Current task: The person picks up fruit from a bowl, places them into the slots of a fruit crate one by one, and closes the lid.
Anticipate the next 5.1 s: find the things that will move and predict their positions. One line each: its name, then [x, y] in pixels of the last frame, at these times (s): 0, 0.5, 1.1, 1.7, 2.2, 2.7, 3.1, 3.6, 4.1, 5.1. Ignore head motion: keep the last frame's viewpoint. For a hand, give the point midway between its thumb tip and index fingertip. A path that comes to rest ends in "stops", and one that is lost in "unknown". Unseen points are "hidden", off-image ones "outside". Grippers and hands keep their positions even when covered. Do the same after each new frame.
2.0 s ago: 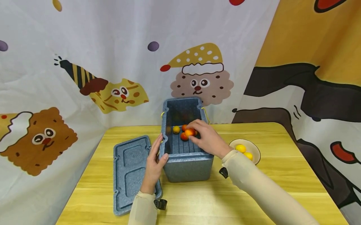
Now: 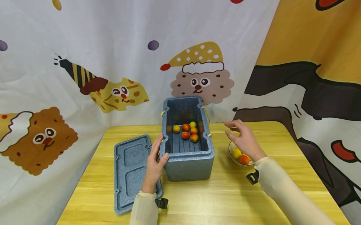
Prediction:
yellow lemon: [248, 155] [248, 155] [248, 155] [248, 155] [246, 154] [246, 154] [246, 154] [246, 153] [246, 148] [239, 132]
right hand: [227, 129] [235, 135] [244, 147] [247, 154] [246, 156] [246, 156] [245, 156] [247, 154] [247, 148] [239, 133]

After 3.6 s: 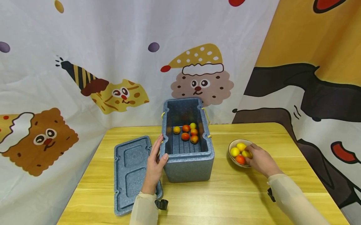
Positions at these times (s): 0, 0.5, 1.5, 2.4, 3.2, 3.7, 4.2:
yellow lemon: [246, 154] [246, 149] [238, 133] [212, 126] [199, 130] [193, 135] [189, 138]
right hand: [246, 155] [247, 149] [239, 134] [213, 127] [199, 130] [191, 136] [187, 140]

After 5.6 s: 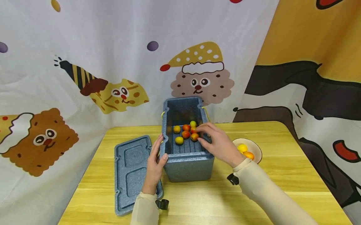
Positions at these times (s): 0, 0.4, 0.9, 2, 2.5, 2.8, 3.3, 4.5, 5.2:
red-orange peach: [249, 156] [249, 156] [249, 156] [249, 156] [248, 156] [247, 156] [246, 156] [247, 145] [223, 126]
right hand: [197, 136] [206, 132] [224, 132] [249, 150] [247, 156] [246, 157] [245, 157] [246, 145] [223, 126]

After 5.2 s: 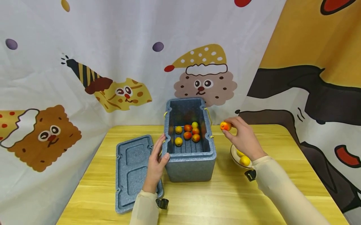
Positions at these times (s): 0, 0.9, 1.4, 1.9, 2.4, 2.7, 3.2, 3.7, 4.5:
red-orange peach: [226, 126] [196, 127] [191, 130] [189, 133] [195, 142] [200, 148] stops
right hand: [225, 127] [195, 127] [190, 130] [188, 134] [187, 133] [189, 134] [205, 126] [237, 130] [250, 141]

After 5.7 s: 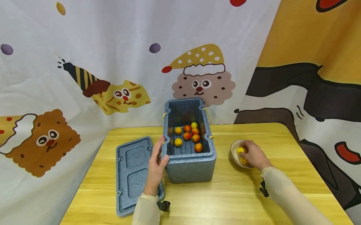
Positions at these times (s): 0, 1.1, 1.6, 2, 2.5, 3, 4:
yellow lemon: [241, 151] [241, 151] [242, 143] [239, 134] [227, 123] [208, 123] [192, 133]
right hand: [242, 149] [241, 150] [242, 143] [240, 134] [228, 123] [207, 124] [191, 135]

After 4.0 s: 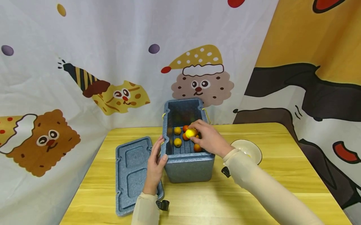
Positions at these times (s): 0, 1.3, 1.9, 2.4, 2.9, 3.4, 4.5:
yellow lemon: [191, 133] [178, 149] stops
yellow lemon: [246, 159] [246, 159] [246, 159] [244, 157] [244, 158] [244, 155] [237, 137]
right hand: [190, 135] [220, 128] [249, 153] [242, 158] [242, 159] [242, 157] [235, 136]

